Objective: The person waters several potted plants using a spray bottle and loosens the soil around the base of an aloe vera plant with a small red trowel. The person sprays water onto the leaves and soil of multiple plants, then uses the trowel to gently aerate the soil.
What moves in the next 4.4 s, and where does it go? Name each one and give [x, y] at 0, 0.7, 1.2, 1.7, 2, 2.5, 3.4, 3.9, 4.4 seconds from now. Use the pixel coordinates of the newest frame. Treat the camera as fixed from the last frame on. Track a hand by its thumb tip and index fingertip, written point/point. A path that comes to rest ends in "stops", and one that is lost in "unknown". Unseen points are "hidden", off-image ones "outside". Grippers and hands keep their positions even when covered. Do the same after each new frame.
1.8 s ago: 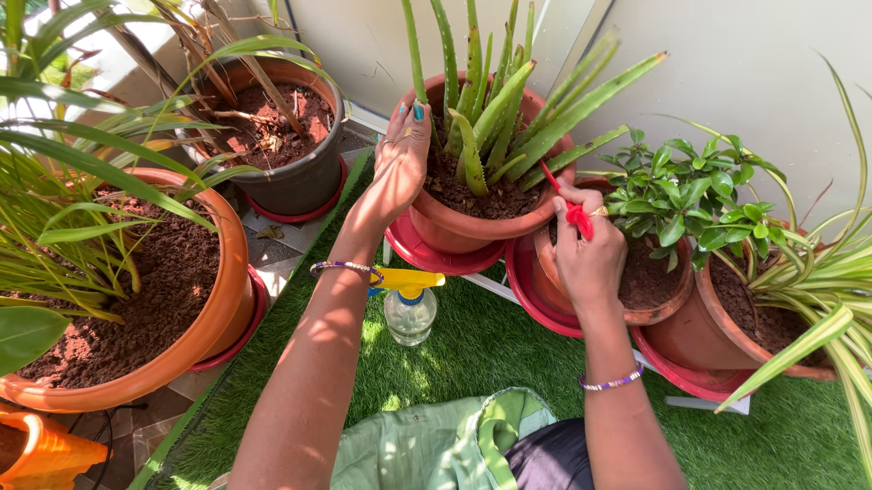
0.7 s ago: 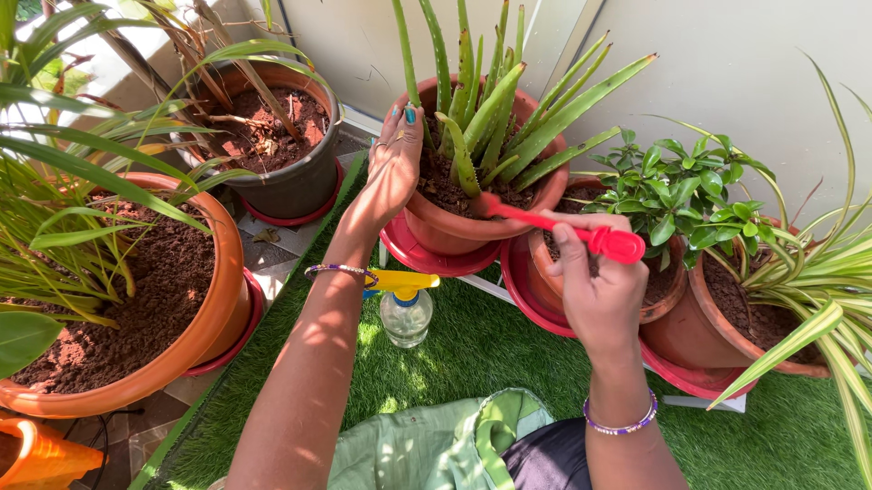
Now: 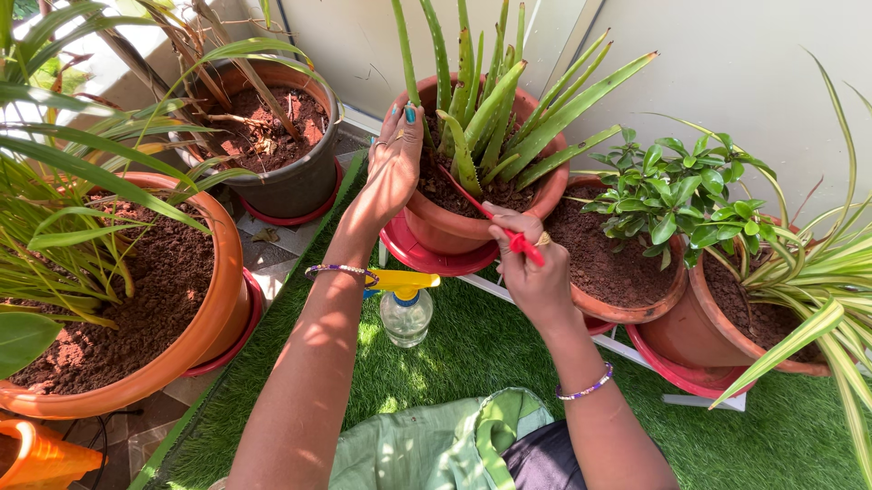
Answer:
small red trowel: [490, 215] [561, 215] [554, 222] [570, 219] [559, 222] [529, 235] [541, 221] [572, 212] [595, 213]
left hand: [411, 122]/[417, 107] [416, 129]/[421, 103] [411, 128]/[422, 115] [411, 140]/[423, 107] [412, 128]/[423, 101] stops
right hand: [495, 232]/[500, 222] [562, 223]/[563, 214] [552, 228]/[549, 218] [563, 223]/[562, 216] [567, 219]/[565, 213] [531, 237]/[529, 227] [548, 220]/[543, 213] [571, 215]/[567, 208] [587, 216]/[586, 207]

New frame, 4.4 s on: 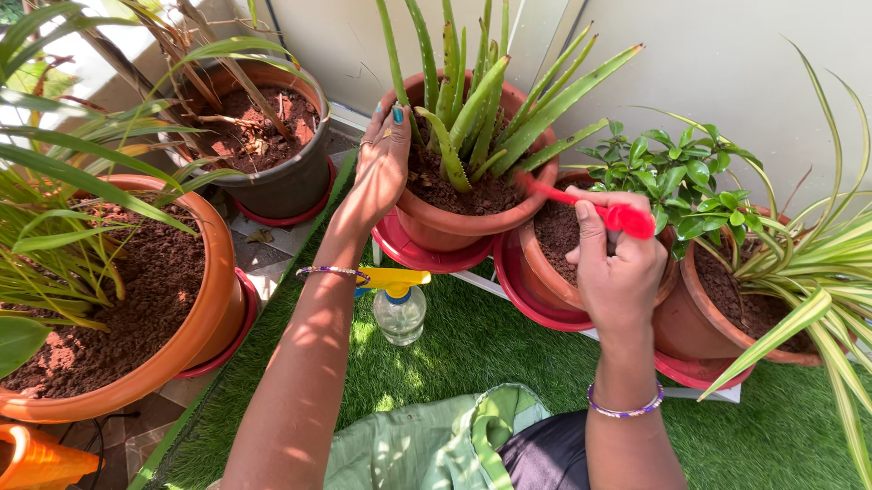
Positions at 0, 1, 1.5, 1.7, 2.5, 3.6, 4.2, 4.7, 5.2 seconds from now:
small red trowel: [582, 204] [559, 192] [561, 189] [585, 190] [556, 215] [521, 214] [561, 207] [557, 197] [555, 211]
left hand: [401, 118]/[414, 105] [405, 121]/[420, 100] [402, 119]/[420, 99] [401, 118]/[419, 98] [400, 120]/[418, 99] [400, 115]/[421, 98] stops
right hand: [574, 207]/[573, 198] [553, 192]/[553, 183] [556, 189]/[557, 184] [578, 193]/[578, 185] [552, 216]/[552, 214] [528, 215]/[522, 209] [562, 203]/[555, 199] [556, 195]/[553, 189] [547, 209]/[541, 200]

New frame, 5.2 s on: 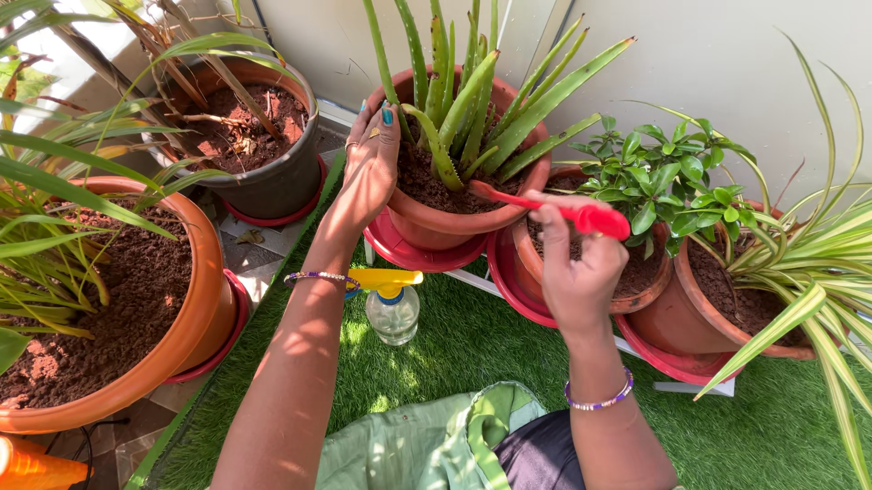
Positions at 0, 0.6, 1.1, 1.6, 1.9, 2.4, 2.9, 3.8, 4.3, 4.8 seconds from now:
small red trowel: [548, 208] [471, 226] [433, 169] [421, 115] [432, 93] [419, 82] [424, 76] [423, 96] [435, 148] [475, 209]
left hand: [387, 109]/[415, 88] [391, 112]/[417, 87] [373, 105]/[390, 89] [380, 100]/[401, 79] [394, 107]/[416, 92] [390, 114]/[404, 94] [392, 120]/[400, 93] [383, 112]/[403, 91] stops
right hand: [539, 206]/[533, 197] [467, 224]/[472, 218] [417, 171]/[424, 164] [409, 112]/[427, 106] [422, 91]/[445, 81] [407, 87]/[426, 65] [415, 80]/[437, 76] [409, 106]/[432, 92] [429, 149]/[447, 137] [467, 218]/[473, 207]

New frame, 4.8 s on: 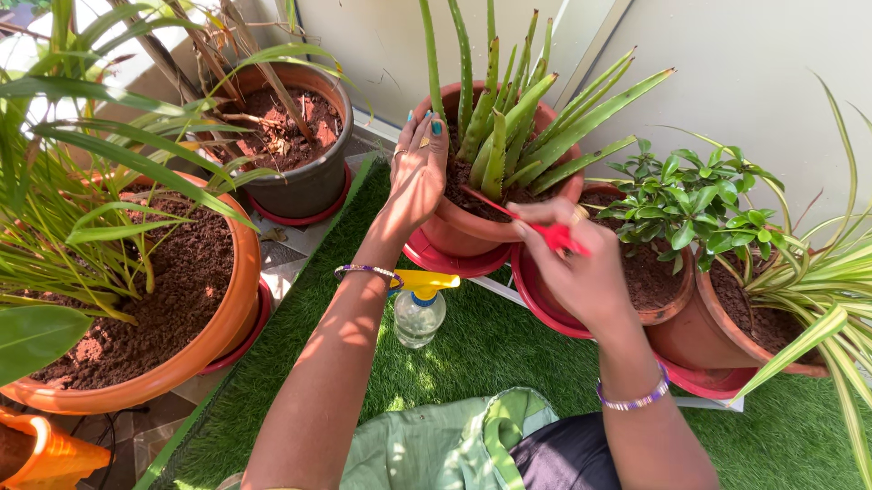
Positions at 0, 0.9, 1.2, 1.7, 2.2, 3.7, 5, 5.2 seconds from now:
small red trowel: [526, 222] [544, 239] [552, 233] [481, 223] [298, 162] [296, 170] stops
left hand: [439, 128]/[457, 111] [458, 145]/[442, 122] [473, 194]/[460, 145] [446, 267]/[444, 218] [276, 211]/[248, 161] [351, 311]/[339, 283] [437, 327]/[409, 312] [437, 331]/[416, 318]
right hand: [517, 230]/[522, 220] [543, 245]/[547, 237] [543, 239]/[550, 233] [467, 242]/[474, 228] [286, 178]/[277, 155] [474, 285]/[468, 259] [436, 342]/[437, 311] [432, 339]/[438, 313]

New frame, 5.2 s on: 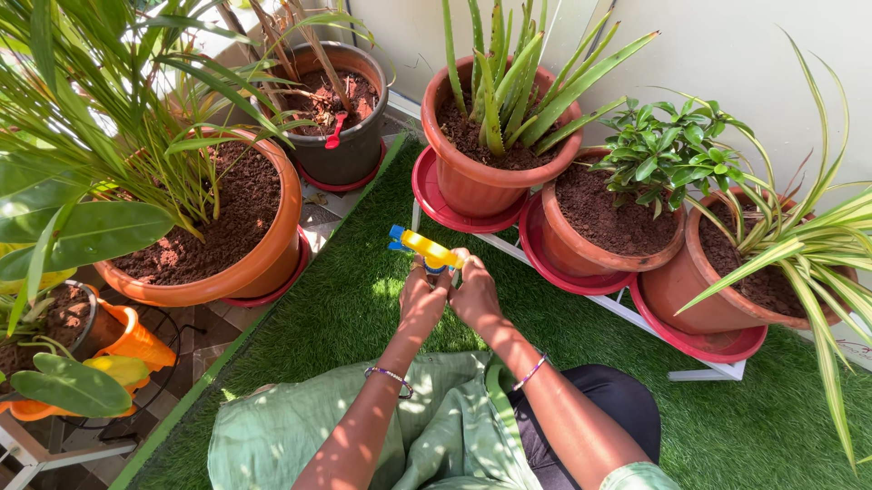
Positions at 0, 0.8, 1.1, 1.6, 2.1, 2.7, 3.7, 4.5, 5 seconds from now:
clear spray bottle with yellow and blue head: [435, 269] [450, 283] [449, 286] [461, 278] [466, 279] [509, 278] [527, 240] [529, 251] [521, 249]
left hand: [450, 271]/[432, 261] [458, 297]/[450, 250] [466, 293]/[457, 277] [469, 295]/[455, 249] [465, 285]/[460, 250] [487, 248]/[474, 197] [544, 265]/[509, 217] [531, 247]/[513, 217] [441, 74]/[448, 64]
right hand: [445, 280]/[452, 257] [431, 293]/[445, 243] [434, 296]/[452, 228] [442, 280]/[457, 232] [442, 279]/[455, 233] [485, 265]/[509, 214] [508, 214]/[530, 185] [510, 214]/[531, 191] [496, 217]/[519, 188]

